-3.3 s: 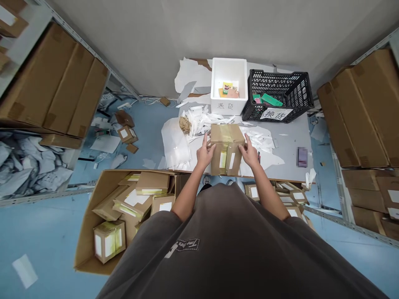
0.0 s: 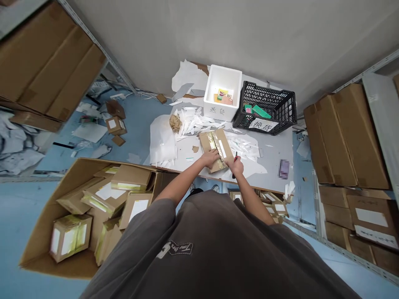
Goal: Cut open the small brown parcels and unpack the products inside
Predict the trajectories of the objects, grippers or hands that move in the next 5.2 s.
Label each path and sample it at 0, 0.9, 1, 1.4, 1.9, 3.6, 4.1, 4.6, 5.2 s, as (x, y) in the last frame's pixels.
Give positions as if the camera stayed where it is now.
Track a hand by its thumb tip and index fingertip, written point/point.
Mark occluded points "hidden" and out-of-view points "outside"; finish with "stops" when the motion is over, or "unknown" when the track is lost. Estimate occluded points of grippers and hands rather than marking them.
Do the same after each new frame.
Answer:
small brown cardboard parcel: (216, 149) (208, 159) (208, 159) (211, 159) (209, 159) (208, 161) (205, 158) stops
red and black utility knife: (235, 164) (232, 165) (231, 165) (239, 171) (240, 177) (236, 172) (230, 150) (220, 169) (229, 145)
left hand: (212, 168)/(223, 157) (213, 177)/(219, 161) (213, 177)/(219, 161) (212, 176)/(221, 163) (210, 175)/(220, 163) (215, 162)/(220, 150) (198, 161)/(196, 149) (203, 166)/(206, 160) (212, 172)/(215, 158)
right hand: (226, 161)/(235, 158) (230, 167)/(229, 168) (230, 166)/(230, 168) (231, 170)/(232, 171) (229, 171)/(232, 173) (232, 168)/(232, 167) (222, 153)/(229, 150) (212, 168)/(220, 165) (221, 147)/(229, 143)

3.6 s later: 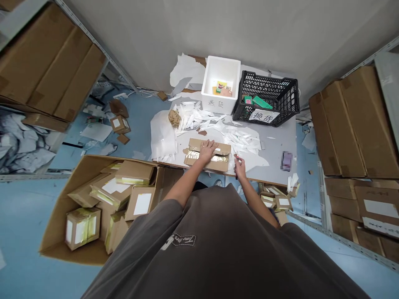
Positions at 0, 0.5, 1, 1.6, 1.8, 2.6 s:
red and black utility knife: (236, 165) (229, 143) (220, 162) (229, 138) (230, 144) (236, 168)
left hand: (215, 155)/(219, 143) (197, 155)/(196, 143) (202, 160)/(205, 154) (212, 166)/(214, 151) (217, 169)/(217, 154) (215, 169)/(217, 152)
right hand: (232, 161)/(232, 160) (222, 146)/(229, 143) (211, 161)/(220, 158) (221, 141)/(229, 136) unknown

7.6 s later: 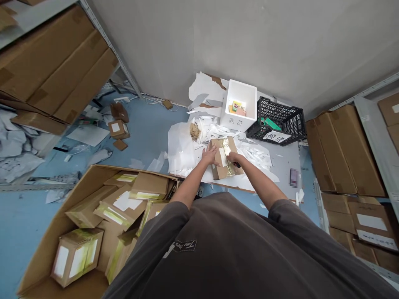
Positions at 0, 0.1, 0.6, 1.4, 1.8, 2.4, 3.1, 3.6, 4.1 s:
red and black utility knife: (239, 174) (239, 174) (243, 184) (249, 164) (251, 179) (261, 184) (249, 170) (247, 164) (246, 158)
left hand: (221, 168)/(219, 148) (221, 167)/(219, 148) (225, 170)/(231, 161) (232, 177)/(238, 162) (229, 180)/(235, 164) (236, 177)/(236, 163) (235, 162)/(236, 154) (234, 166)/(236, 156) (220, 161)/(212, 150)

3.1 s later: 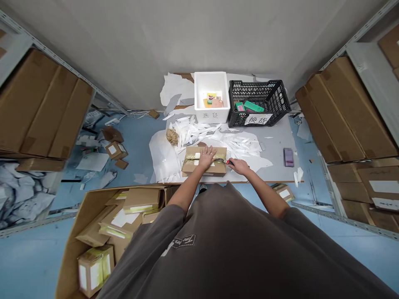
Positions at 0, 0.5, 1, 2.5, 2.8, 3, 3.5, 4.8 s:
small brown cardboard parcel: (204, 160) (205, 162) (205, 160) (200, 163) (198, 168) stops
red and black utility knife: (231, 164) (229, 157) (227, 151) (229, 167) (227, 170) (225, 172) (227, 177) (254, 163)
left hand: (216, 158)/(216, 150) (216, 163)/(216, 152) (199, 162)/(189, 153) (207, 183)/(212, 168) (211, 183)/(214, 166) (211, 184)/(214, 167) (209, 183)/(214, 166) (208, 170)/(210, 157)

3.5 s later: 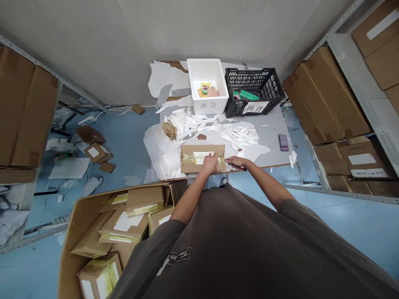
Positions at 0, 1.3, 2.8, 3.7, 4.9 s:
small brown cardboard parcel: (203, 159) (203, 158) (203, 153) (205, 154) (194, 152)
red and black utility knife: (234, 164) (258, 148) (251, 154) stops
left hand: (216, 173)/(219, 156) (214, 160)/(215, 147) (197, 158)/(190, 156) (199, 159)/(199, 161) (203, 172)/(203, 169)
right hand: (225, 162)/(233, 164) (253, 148)/(254, 147) (211, 140)/(212, 131) (225, 162)/(224, 158) (208, 150)/(208, 151)

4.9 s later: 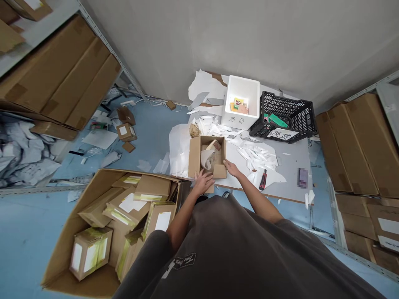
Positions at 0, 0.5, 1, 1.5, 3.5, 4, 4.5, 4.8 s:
small brown cardboard parcel: (209, 159) (213, 157) (211, 159) (210, 159) (200, 159) stops
flat cream printed product pack: hidden hidden hidden hidden (240, 172) (240, 173) (252, 162) (261, 159)
sheet of packing paper: (208, 155) (209, 157) (210, 164) (206, 161) (199, 166) stops
left hand: (213, 181)/(214, 178) (211, 181)/(215, 178) (203, 179)/(208, 179) (196, 175)/(199, 178) (222, 167)/(220, 167) unknown
right hand: (224, 161)/(223, 162) (215, 158)/(208, 153) (212, 153)/(211, 154) (224, 153)/(221, 153) (250, 174)/(249, 173) (246, 176)/(246, 174) (264, 170)/(262, 165) (265, 170)/(265, 163)

